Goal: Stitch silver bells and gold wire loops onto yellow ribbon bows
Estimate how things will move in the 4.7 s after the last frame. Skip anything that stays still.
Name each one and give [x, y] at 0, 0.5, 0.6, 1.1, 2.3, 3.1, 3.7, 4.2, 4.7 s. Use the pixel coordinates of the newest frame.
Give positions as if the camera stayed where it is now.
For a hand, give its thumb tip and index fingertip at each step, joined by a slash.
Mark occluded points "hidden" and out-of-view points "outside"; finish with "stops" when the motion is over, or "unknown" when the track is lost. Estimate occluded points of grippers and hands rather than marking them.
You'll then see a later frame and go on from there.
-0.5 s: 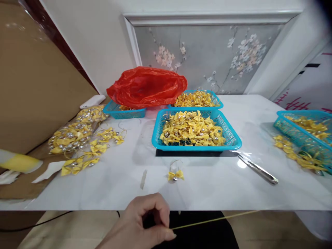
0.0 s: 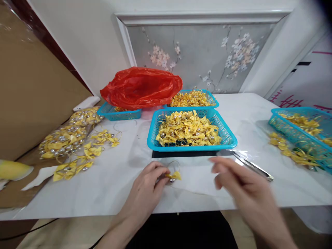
yellow ribbon bow with silver bells and gold loop: [173, 176] [179, 182] [181, 185] [182, 193] [168, 182] [174, 191] [174, 195] stops
sewing needle with yellow thread: [200, 193] hidden hidden hidden [175, 187] hidden hidden hidden hidden
left hand: [167, 175]/[174, 178] [172, 181]/[175, 183] [173, 185]/[179, 188] [181, 199]/[186, 194] [171, 188]/[165, 183] [172, 185]/[172, 182] [173, 190]/[174, 193] [173, 189]/[173, 190] [173, 191]/[175, 188]
right hand: [227, 166]/[217, 161] [221, 180]/[211, 174] [203, 186]/[198, 185] [186, 184]/[188, 208] [185, 194]/[174, 192] [192, 196]/[177, 199] [190, 196]/[174, 199] [191, 197]/[180, 203] [190, 198]/[177, 203]

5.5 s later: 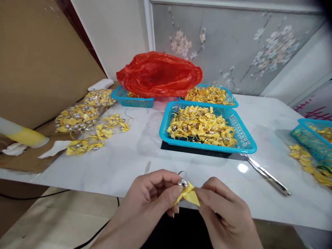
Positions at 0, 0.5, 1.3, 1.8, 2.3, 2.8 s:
yellow ribbon bow with silver bells and gold loop: [187, 192] [187, 193] [182, 176] [159, 159] [179, 171] [181, 177]
left hand: [186, 184]/[186, 185] [187, 186]/[187, 188] [182, 179]/[186, 177] [157, 158]/[158, 157] [174, 171]/[176, 169] [175, 178]/[177, 173]
right hand: [201, 195]/[186, 206] [200, 194]/[184, 201] [183, 193]/[171, 190] unknown

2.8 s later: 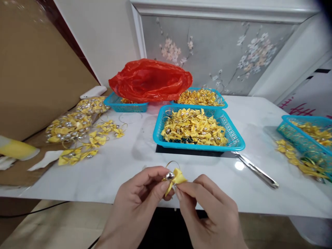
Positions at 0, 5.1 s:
yellow ribbon bow with silver bells and gold loop: [174, 179] [174, 188]
left hand: [169, 180]/[170, 176] [161, 185]/[170, 186]

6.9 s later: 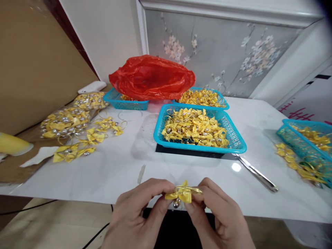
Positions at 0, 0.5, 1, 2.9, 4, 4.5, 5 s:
yellow ribbon bow with silver bells and gold loop: [180, 194] [181, 205] [179, 201] [185, 226] [179, 212] [182, 218] [178, 210]
right hand: [190, 196]/[193, 218] [186, 204]/[179, 216] [203, 192]/[196, 172] [226, 223]/[215, 220] [187, 201]/[186, 218] [189, 199]/[186, 217] [184, 207]/[183, 215]

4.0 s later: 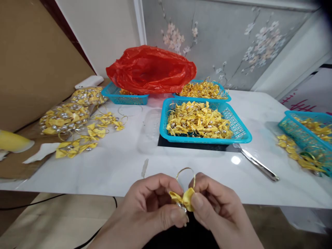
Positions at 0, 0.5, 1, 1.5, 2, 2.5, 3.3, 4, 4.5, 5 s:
yellow ribbon bow with silver bells and gold loop: [184, 201] [186, 206] [182, 199] [178, 199] [176, 204] [177, 203] [178, 199] [175, 197] [176, 203] [175, 202]
left hand: [188, 211]/[183, 199] [187, 217]/[182, 206] [184, 204]/[176, 185] [189, 216]/[177, 194] [185, 219]/[175, 195] [186, 215]/[178, 199] [175, 204]/[172, 194] [178, 211]/[173, 189] [180, 211]/[176, 197] [177, 207]/[175, 197]
right hand: [192, 190]/[190, 206] [193, 189]/[191, 205] [188, 196]/[187, 203] [183, 191]/[184, 211] [186, 194]/[187, 209] [183, 196]/[186, 214] [187, 199]/[183, 207] [183, 193]/[184, 212] [184, 194]/[187, 216] [186, 184]/[178, 188]

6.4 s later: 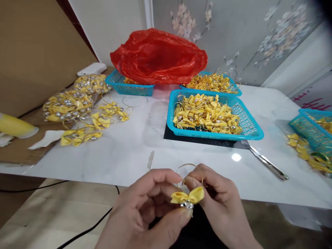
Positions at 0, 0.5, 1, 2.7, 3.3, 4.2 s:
yellow ribbon bow with silver bells and gold loop: [188, 198] [191, 202] [185, 192] [178, 181] [175, 178] [175, 182]
sewing needle with yellow thread: hidden hidden hidden [197, 192] [196, 174] [191, 178]
right hand: [188, 179]/[187, 194] [199, 185]/[195, 194] [191, 167]/[185, 168] [204, 185]/[192, 167] [204, 190]/[193, 190] [196, 189]/[189, 188]

